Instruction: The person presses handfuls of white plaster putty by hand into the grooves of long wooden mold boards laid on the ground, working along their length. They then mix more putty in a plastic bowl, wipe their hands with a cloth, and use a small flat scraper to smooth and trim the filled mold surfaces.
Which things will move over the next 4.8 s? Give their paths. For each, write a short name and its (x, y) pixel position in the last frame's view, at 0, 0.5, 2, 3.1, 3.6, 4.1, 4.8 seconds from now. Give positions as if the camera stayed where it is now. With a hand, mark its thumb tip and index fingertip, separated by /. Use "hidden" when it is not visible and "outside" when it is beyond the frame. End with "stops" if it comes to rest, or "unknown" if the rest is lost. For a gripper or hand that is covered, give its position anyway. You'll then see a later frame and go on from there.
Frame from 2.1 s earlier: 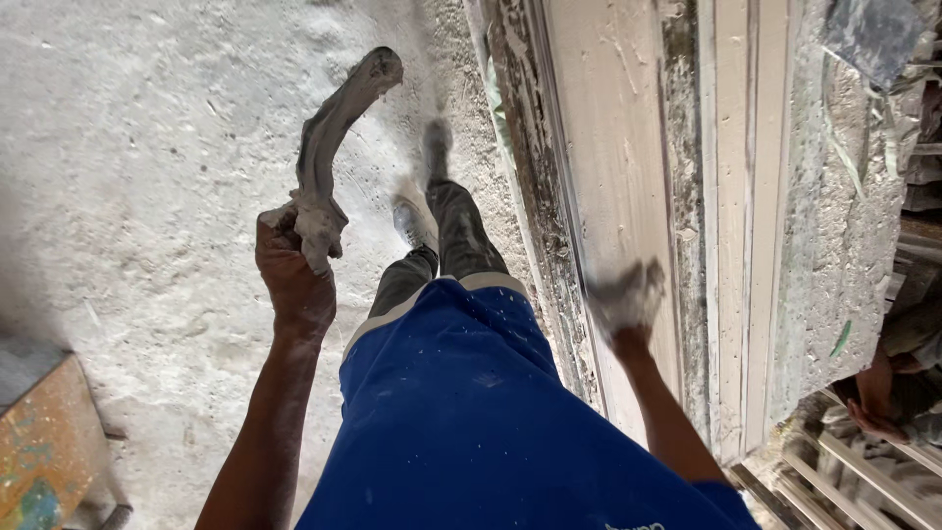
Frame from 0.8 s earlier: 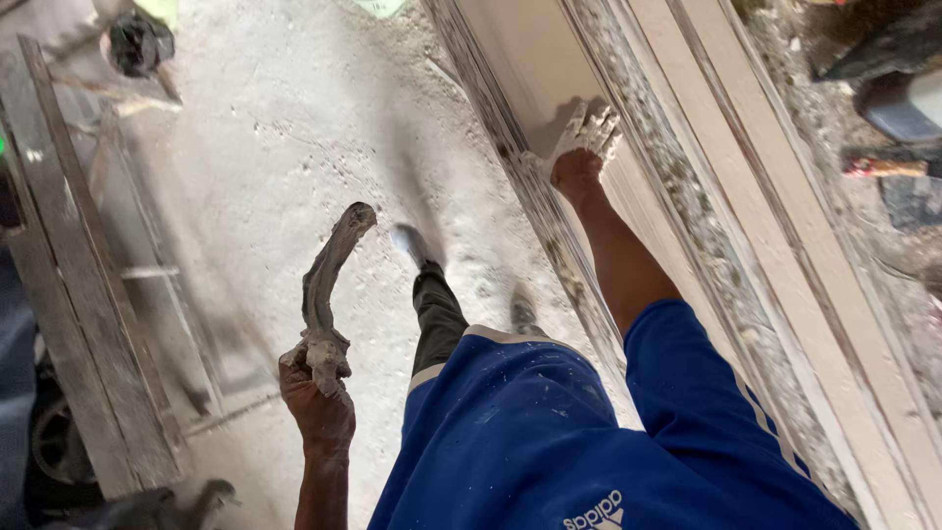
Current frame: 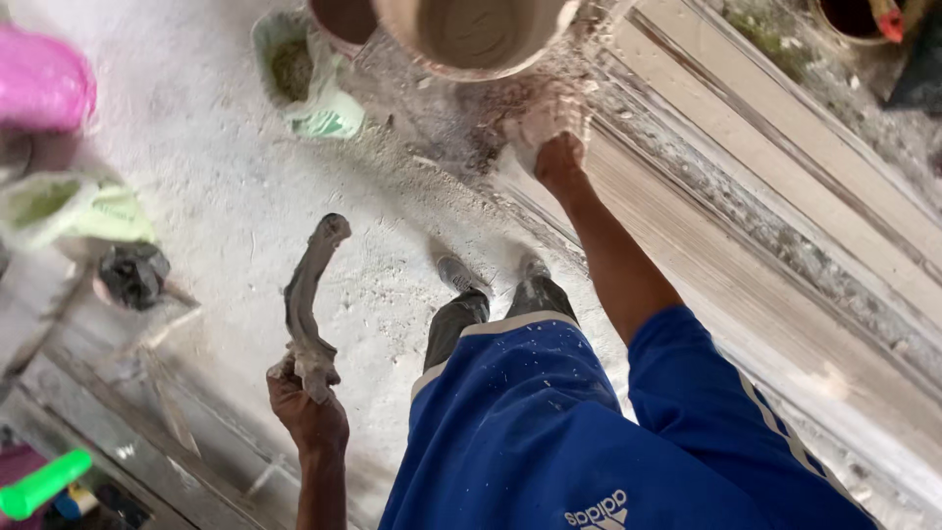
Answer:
curved flat plaster scraper: (302, 302) (387, 290) (568, 434) outside outside outside outside
left hand: (307, 359)/(301, 361) (383, 351)/(374, 348) (569, 502)/(559, 502) outside outside outside outside
right hand: (512, 156)/(536, 106) (650, 254)/(673, 220) (829, 382)/(859, 350) outside outside outside outside

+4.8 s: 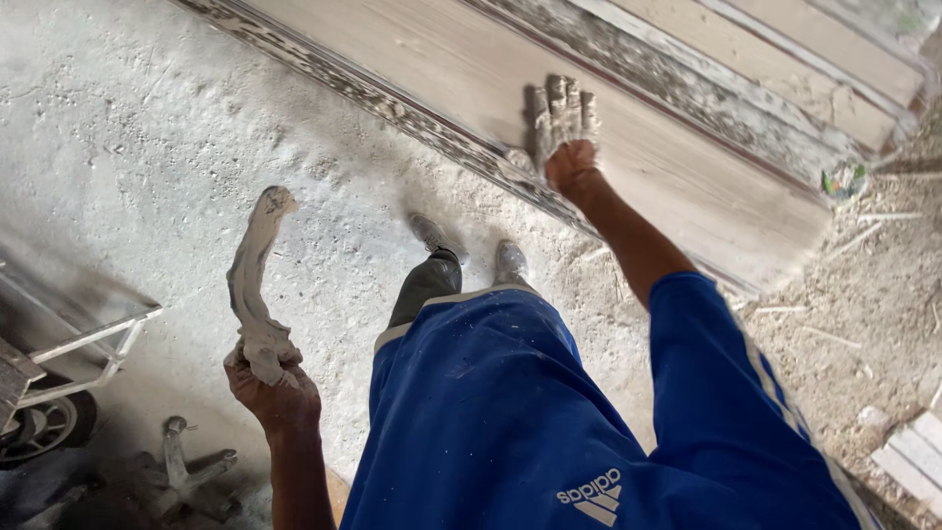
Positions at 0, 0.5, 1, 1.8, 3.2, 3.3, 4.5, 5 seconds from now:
curved flat plaster scraper: (247, 287) (131, 241) outside outside (108, 159) (105, 164) (43, 148) outside
left hand: (260, 343)/(264, 348) (146, 293)/(152, 300) outside outside (118, 215)/(124, 219) (113, 220)/(121, 224) (51, 190)/(68, 198) outside
right hand: (560, 111)/(541, 73) (324, 51)/outside (455, 111)/(490, 74) outside unknown

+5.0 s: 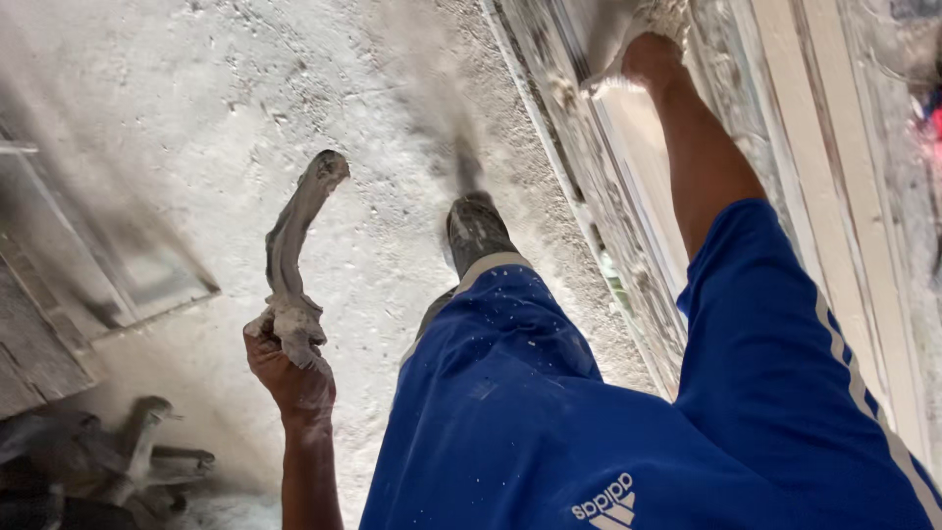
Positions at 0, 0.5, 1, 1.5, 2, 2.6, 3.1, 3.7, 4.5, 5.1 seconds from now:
curved flat plaster scraper: (284, 255) outside outside outside outside outside outside outside outside outside
left hand: (292, 317)/(288, 318) outside/(54, 45) outside outside outside outside outside outside outside outside
right hand: (629, 57)/(634, 58) outside outside outside outside outside outside outside outside outside

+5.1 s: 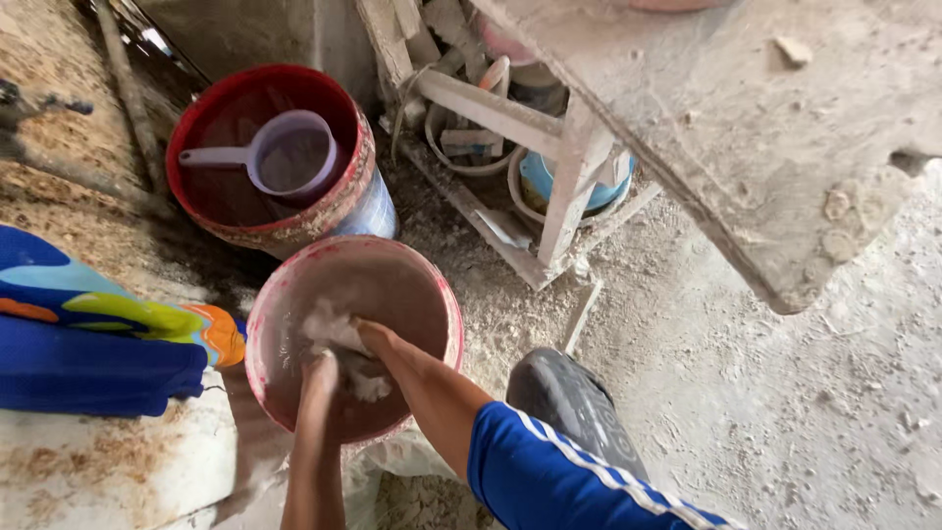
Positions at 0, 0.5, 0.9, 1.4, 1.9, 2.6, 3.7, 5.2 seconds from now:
curved flat plaster scraper: (346, 361) (358, 348) (358, 360) (348, 345) (340, 342) (355, 345) (375, 332) (360, 312)
left hand: (348, 333)/(360, 341) (355, 316)/(371, 324) (351, 317)/(369, 331) (354, 319)/(377, 330) (351, 307)/(361, 315) (362, 306)/(370, 314) (376, 285)/(383, 299) (385, 311)/(392, 313)
right hand: (315, 329)/(330, 330) (332, 317)/(343, 317) (332, 319)/(340, 318) (330, 321)/(335, 321) (338, 344)/(340, 342) (362, 358)/(359, 353) (332, 391)/(336, 375) (319, 286)/(325, 298)

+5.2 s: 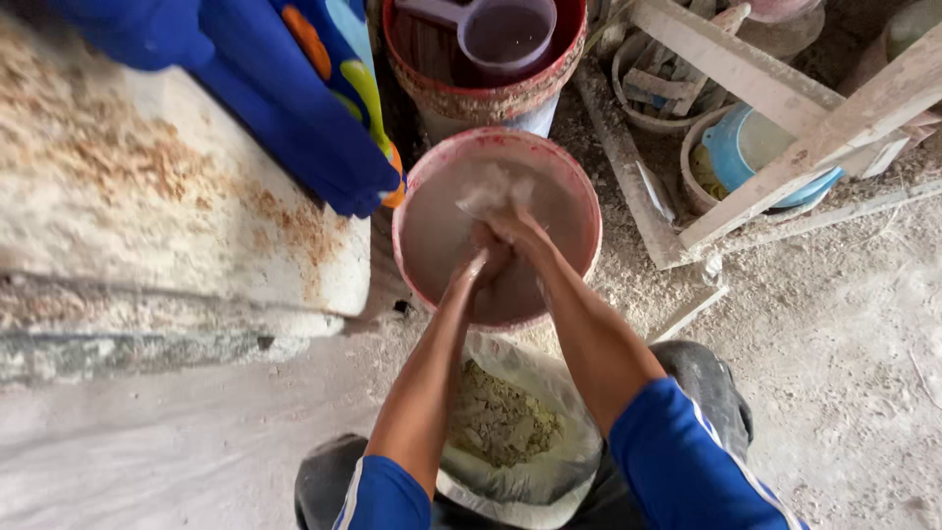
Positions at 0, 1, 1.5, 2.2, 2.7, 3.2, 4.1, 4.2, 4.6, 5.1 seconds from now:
curved flat plaster scraper: (496, 221) (495, 224) (483, 219) (507, 250) (484, 244) (490, 247) (495, 227) (497, 223) (507, 245) (499, 255)
left hand: (522, 229)/(523, 235) (497, 206)/(488, 203) (514, 184)/(477, 177) (512, 191)/(481, 183) (490, 177)/(473, 202) (485, 189)/(463, 186) (474, 206)/(461, 218) (485, 226)/(469, 232) (522, 230)/(503, 215) (522, 236)/(518, 230)
right hand: (472, 178)/(468, 193) (498, 236)/(500, 210) (468, 246)/(478, 224) (464, 269)/(484, 247) (460, 270)/(475, 256) (488, 256)/(503, 250) (510, 214)/(520, 205) (508, 196)/(516, 179) (471, 200)/(486, 175) (471, 184)/(483, 193)

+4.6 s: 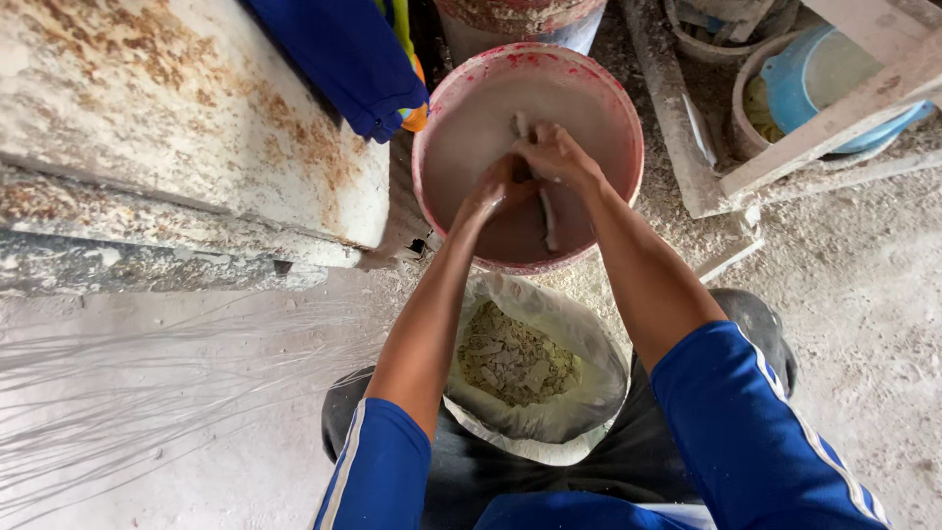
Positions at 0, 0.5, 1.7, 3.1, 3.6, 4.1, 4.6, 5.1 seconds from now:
curved flat plaster scraper: (537, 180) (527, 190) (487, 143) (531, 145) (538, 147) (503, 148) (542, 151) (529, 164)
left hand: (556, 161)/(535, 145) (556, 168)/(551, 162) (505, 133)/(545, 166) (533, 113)/(535, 147) (506, 116)/(528, 122) (488, 89)/(525, 91) (563, 153)/(557, 170) (498, 100)/(506, 129)
right hand: (501, 126)/(518, 98) (502, 108)/(513, 120) (506, 106)/(503, 136) (517, 75)/(508, 116) (460, 161)/(464, 118) (509, 91)/(496, 137) (545, 110)/(527, 135) (545, 128)/(537, 135)

